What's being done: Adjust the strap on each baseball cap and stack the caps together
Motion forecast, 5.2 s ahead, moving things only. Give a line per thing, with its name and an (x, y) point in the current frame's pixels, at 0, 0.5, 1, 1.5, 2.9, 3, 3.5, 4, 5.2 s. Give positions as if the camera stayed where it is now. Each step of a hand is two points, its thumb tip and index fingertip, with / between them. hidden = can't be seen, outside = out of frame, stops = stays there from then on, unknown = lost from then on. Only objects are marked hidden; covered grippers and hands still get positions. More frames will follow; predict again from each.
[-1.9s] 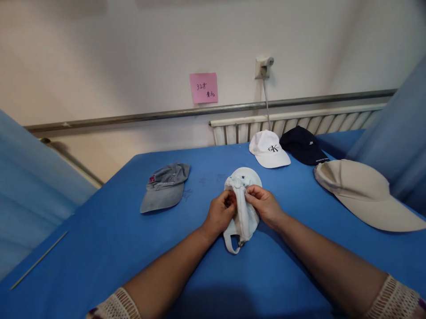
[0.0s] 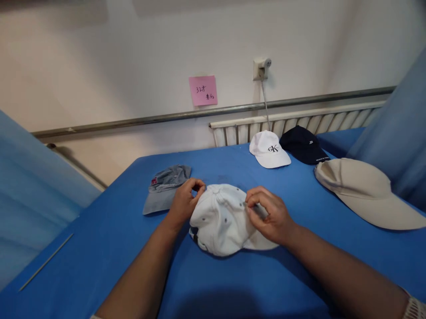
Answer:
light blue baseball cap: (228, 222) (231, 226) (232, 227) (234, 225) (317, 192) (317, 192) (321, 193) (322, 194) (319, 196)
left hand: (204, 188)/(204, 190) (202, 205)/(204, 203) (208, 209)/(213, 198) (216, 201)/(224, 197) (308, 156)/(320, 154) (308, 156)/(320, 153) (314, 156)/(326, 153) (317, 156)/(327, 153) (182, 186)/(178, 182)
right hand: (249, 209)/(249, 210) (245, 204)/(246, 202) (247, 202)/(249, 206) (250, 198)/(252, 202) (334, 229)/(348, 218) (335, 228)/(349, 218) (341, 229)/(358, 219) (341, 229)/(359, 221) (234, 210)/(231, 209)

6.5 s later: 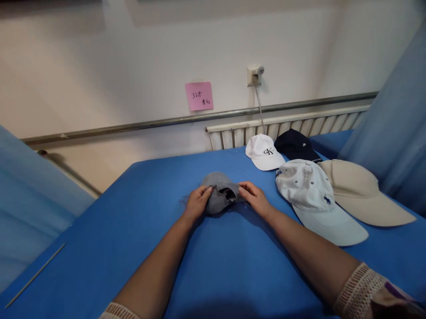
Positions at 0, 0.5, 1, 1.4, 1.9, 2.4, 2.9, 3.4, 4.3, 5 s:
left hand: (214, 190)/(215, 195) (214, 192)/(213, 187) (230, 206)/(231, 199) (221, 197)/(218, 192) (222, 195)/(222, 193) (222, 192)/(220, 195) (216, 189)/(215, 192) (217, 190)/(216, 193) (220, 192)/(219, 194) (221, 192)/(222, 192)
right hand: (239, 191)/(236, 188) (239, 193)/(238, 184) (242, 185)/(242, 187) (244, 185)/(245, 184) (240, 189)/(238, 186) (245, 182)/(241, 187) (248, 200)/(241, 193) (244, 220)/(236, 206) (235, 208)/(232, 203) (237, 198)/(236, 192)

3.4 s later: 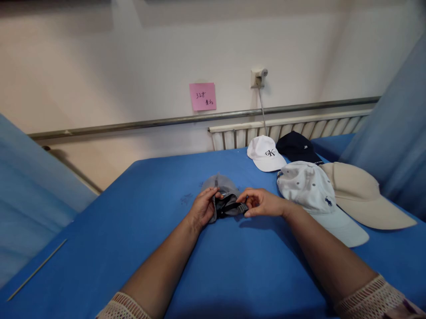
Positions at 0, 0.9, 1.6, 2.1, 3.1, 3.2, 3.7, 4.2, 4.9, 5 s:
left hand: (220, 189)/(218, 192) (222, 191)/(221, 193) (223, 191)/(224, 191) (235, 198)/(232, 202) (232, 196)/(231, 203) (230, 193)/(230, 200) (231, 196)/(228, 201) (231, 199)/(229, 205) (239, 206)/(237, 198) (239, 208)/(238, 200)
right hand: (245, 219)/(238, 205) (237, 207)/(233, 202) (239, 197)/(238, 192) (236, 203)/(234, 196) (236, 204)/(233, 200) (237, 202)/(234, 196) (238, 200)/(235, 193) (235, 205)/(231, 197) (237, 199)/(238, 203) (236, 201)/(238, 204)

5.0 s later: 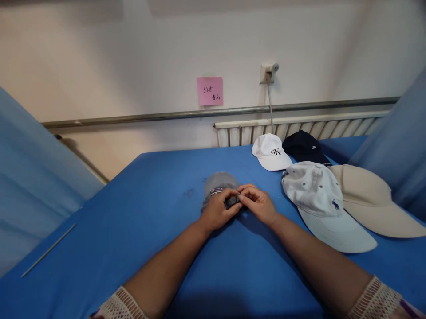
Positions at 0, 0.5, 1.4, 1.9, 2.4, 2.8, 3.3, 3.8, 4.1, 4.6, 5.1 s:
left hand: (242, 205)/(241, 197) (239, 202)/(236, 199) (238, 197)/(234, 192) (237, 196)/(232, 190) (239, 198)/(235, 195) (234, 193)/(235, 193) (236, 200)/(233, 205) (237, 199)/(234, 205) (235, 197)/(235, 200) (239, 200)/(235, 204) (239, 201)/(238, 192)
right hand: (239, 197)/(240, 201) (244, 193)/(245, 199) (240, 198)/(239, 188) (238, 199)/(235, 192) (237, 198)/(239, 195) (240, 201)/(239, 193) (238, 205)/(236, 197) (237, 206)/(236, 199) (239, 201)/(239, 194) (238, 208)/(239, 198) (241, 199)/(244, 192)

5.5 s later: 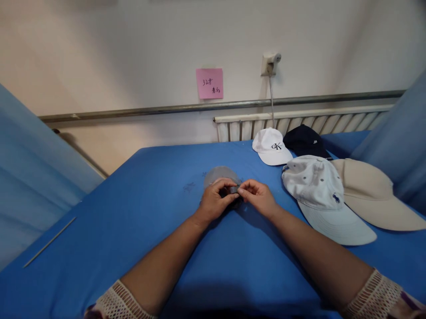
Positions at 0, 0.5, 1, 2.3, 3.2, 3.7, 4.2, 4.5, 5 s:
gray baseball cap with white lettering: (223, 186) (224, 187) (222, 187) (224, 187) (231, 203) stops
left hand: (238, 195)/(236, 187) (237, 195)/(237, 188) (236, 197)/(239, 183) (237, 197)/(236, 193) (228, 201)/(228, 198) (223, 214)/(228, 212) (228, 212)/(228, 210) (222, 186)/(220, 181) (224, 185)/(221, 182)
right hand: (238, 189)/(242, 192) (245, 185)/(248, 191) (238, 200)/(235, 186) (241, 198)/(240, 191) (247, 184)/(246, 185) (240, 199)/(237, 200) (239, 200)/(237, 202) (243, 190)/(241, 190) (239, 201)/(237, 198)

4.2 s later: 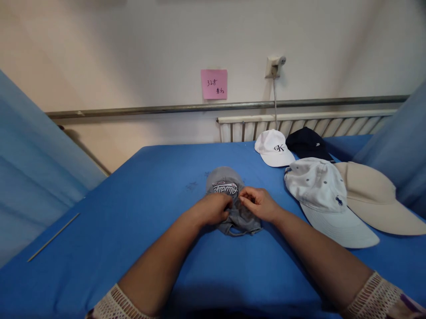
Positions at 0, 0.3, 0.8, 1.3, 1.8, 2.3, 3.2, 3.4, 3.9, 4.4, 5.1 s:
gray baseball cap with white lettering: (232, 202) (232, 203) (232, 203) (233, 202) (235, 209) (239, 218) (231, 227) (227, 229) (224, 229) (242, 213) (240, 215)
left hand: (230, 212)/(230, 209) (225, 185)/(223, 181) (228, 184)/(224, 181) (222, 186)/(227, 177) (222, 190)/(215, 194) (239, 210)/(239, 205) (231, 210)/(228, 210) (224, 218)/(222, 215) (222, 205)/(222, 205) (227, 189)/(224, 191) (231, 187)/(229, 190)
right hand: (242, 200)/(240, 201) (246, 190)/(244, 190) (242, 201)/(240, 197) (260, 185)/(257, 184) (261, 182)/(258, 181) (258, 183)/(255, 180) (260, 180)/(257, 178) (253, 188)/(250, 187) (248, 206)/(249, 207) (256, 179)/(255, 182) (254, 181)/(252, 184)

